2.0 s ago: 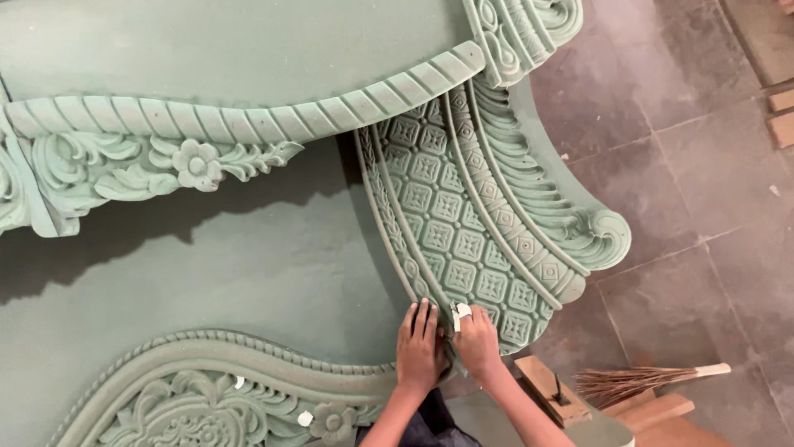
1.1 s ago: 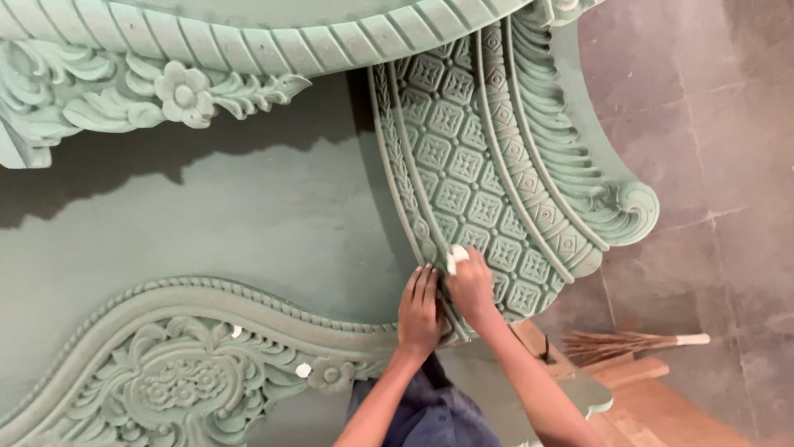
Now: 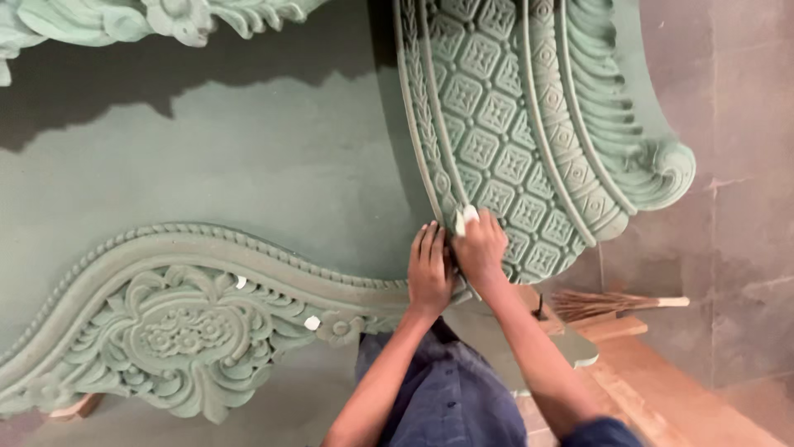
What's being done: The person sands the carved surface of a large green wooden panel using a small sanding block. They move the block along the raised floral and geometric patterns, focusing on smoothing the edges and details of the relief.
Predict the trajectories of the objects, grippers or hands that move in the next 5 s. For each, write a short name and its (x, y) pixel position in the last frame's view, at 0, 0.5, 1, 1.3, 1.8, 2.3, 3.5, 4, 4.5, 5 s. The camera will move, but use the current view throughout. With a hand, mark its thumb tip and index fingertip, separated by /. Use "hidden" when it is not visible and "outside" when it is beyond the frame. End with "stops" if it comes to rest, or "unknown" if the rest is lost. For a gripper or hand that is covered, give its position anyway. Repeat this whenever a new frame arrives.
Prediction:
right hand: (467, 240)/(471, 227) (472, 256)/(476, 243) (481, 263)/(482, 253) (466, 243)/(472, 237) (498, 310)/(509, 300) (488, 287)/(495, 276) (464, 287)/(471, 279) (465, 283)/(472, 280) (466, 280)/(472, 272) (463, 276)/(468, 270)

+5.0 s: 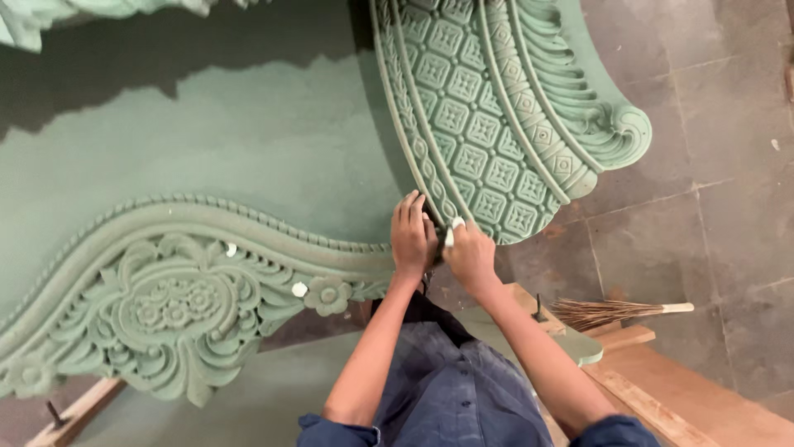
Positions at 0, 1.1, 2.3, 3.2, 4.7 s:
small reddish-brown piece of sandpaper: hidden hidden hidden (432, 163) (421, 71)
left hand: (422, 214)/(420, 195) (420, 226)/(423, 208) (434, 241)/(433, 226) (438, 238)/(437, 222) (452, 224)/(450, 213)
right hand: (450, 244)/(455, 238) (452, 237)/(458, 232) (440, 207)/(446, 201) (441, 178)/(446, 172) (407, 127)/(429, 90)

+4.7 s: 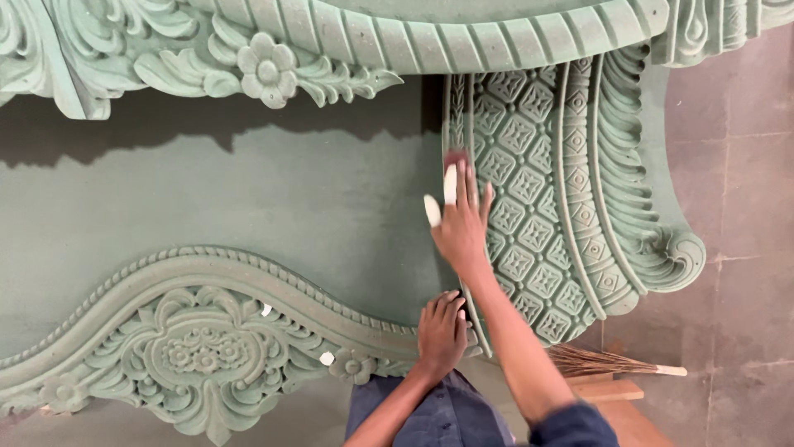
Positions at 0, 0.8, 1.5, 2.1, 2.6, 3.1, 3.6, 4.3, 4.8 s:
small reddish-brown piece of sandpaper: (455, 161) (443, 79) (447, 117) (447, 206) (433, 299) (432, 302) (438, 320) (439, 332) (424, 273)
left hand: (461, 313)/(460, 301) (412, 159)/(409, 142) (414, 131)/(406, 115) (435, 229)/(429, 203) (425, 345)/(413, 303) (427, 349)/(413, 309) (427, 350)/(415, 314) (422, 349)/(410, 312) (418, 347)/(409, 314)
right hand: (431, 214)/(459, 181) (424, 141)/(437, 110) (431, 152)/(448, 112) (435, 260)/(451, 222) (422, 348)/(432, 310) (422, 349)/(433, 315) (425, 347)/(434, 311) (424, 350)/(434, 314) (415, 325)/(431, 286)

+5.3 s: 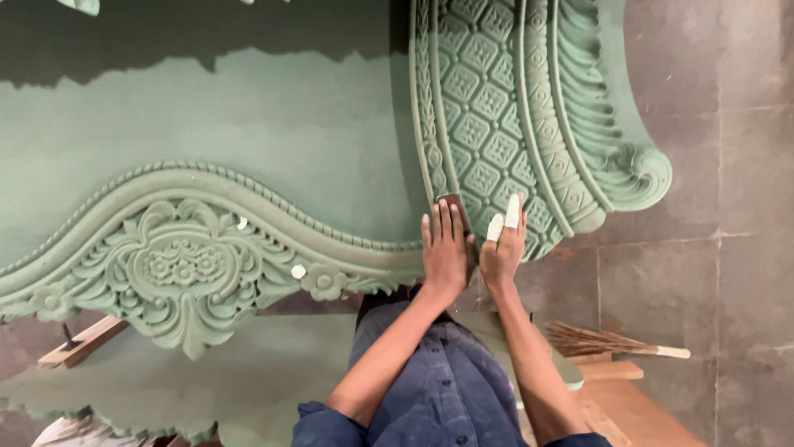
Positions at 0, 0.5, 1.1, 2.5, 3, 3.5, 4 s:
small reddish-brown piece of sandpaper: (450, 204) (466, 92) (462, 44) hidden (465, 105) (470, 174) (469, 184)
left hand: (471, 235)/(451, 206) (487, 137)/(469, 104) (490, 71)/(465, 38) (450, 34)/(447, 31) (462, 112)/(457, 99) (469, 172)/(462, 154) (454, 186)/(462, 178)
right hand: (497, 217)/(514, 196) (504, 137)/(509, 113) (513, 91)/(519, 73) (519, 92)/(521, 78) (516, 103)/(517, 84) (509, 160)/(502, 142) (471, 165)/(466, 158)

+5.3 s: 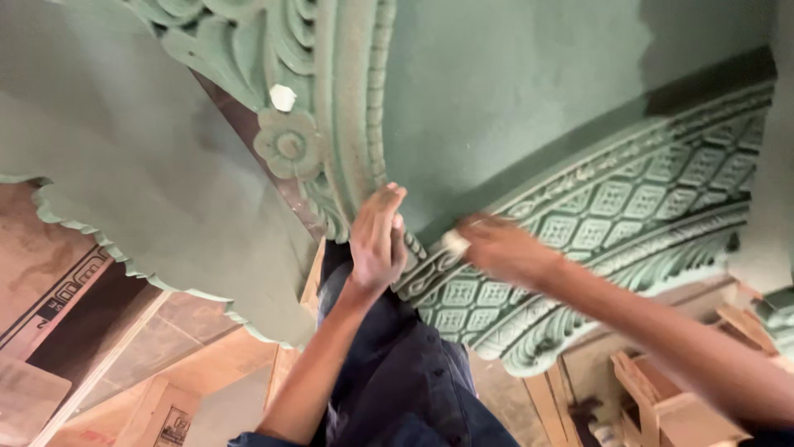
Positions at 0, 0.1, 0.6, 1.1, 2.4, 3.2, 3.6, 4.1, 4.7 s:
small reddish-brown piece of sandpaper: (466, 225) (530, 181) (546, 176) (475, 215) (643, 103) hidden hidden (561, 170) (483, 211)
left hand: (397, 210)/(402, 188) (396, 210)/(401, 189) (391, 200)/(395, 178) (395, 190)/(396, 170) (615, 127)/(648, 99) (696, 83)/(729, 50) (687, 99)/(742, 62) (550, 198)/(588, 156) (450, 233)/(481, 212)
right hand: (481, 240)/(474, 231) (527, 214)/(510, 204) (527, 213)/(528, 202) (480, 243)/(474, 219) (693, 165)/(719, 154) (718, 172)/(745, 160) (707, 171)/(740, 164) (689, 177)/(720, 169) (671, 172)/(710, 159)

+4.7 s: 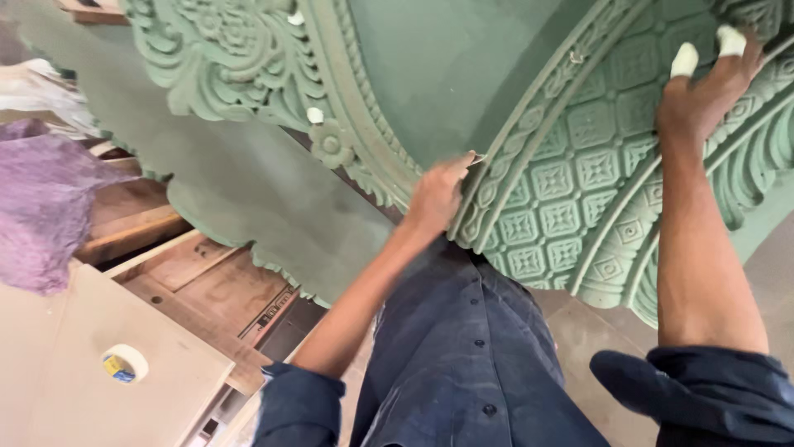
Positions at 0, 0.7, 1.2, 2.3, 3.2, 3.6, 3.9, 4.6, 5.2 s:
small reddish-brown piece of sandpaper: (474, 160) (456, 169) (459, 181) (463, 191) (455, 188) (441, 174) (444, 175) (435, 153) (422, 126)
left hand: (452, 187)/(472, 161) (441, 178)/(455, 165) (430, 181)/(436, 176) (458, 195)/(455, 191) (444, 181)/(451, 181) (430, 172)/(437, 169) (434, 172)/(441, 170) (430, 149)/(442, 148) (435, 131)/(443, 126)
right hand: (685, 66)/(719, 35) (550, 157)/(575, 140) (539, 173)/(562, 163) (526, 185)/(561, 179) (532, 192)/(563, 193) (533, 184)/(564, 184) (541, 185)/(573, 187) (542, 180)/(575, 182) (544, 172)/(573, 177)

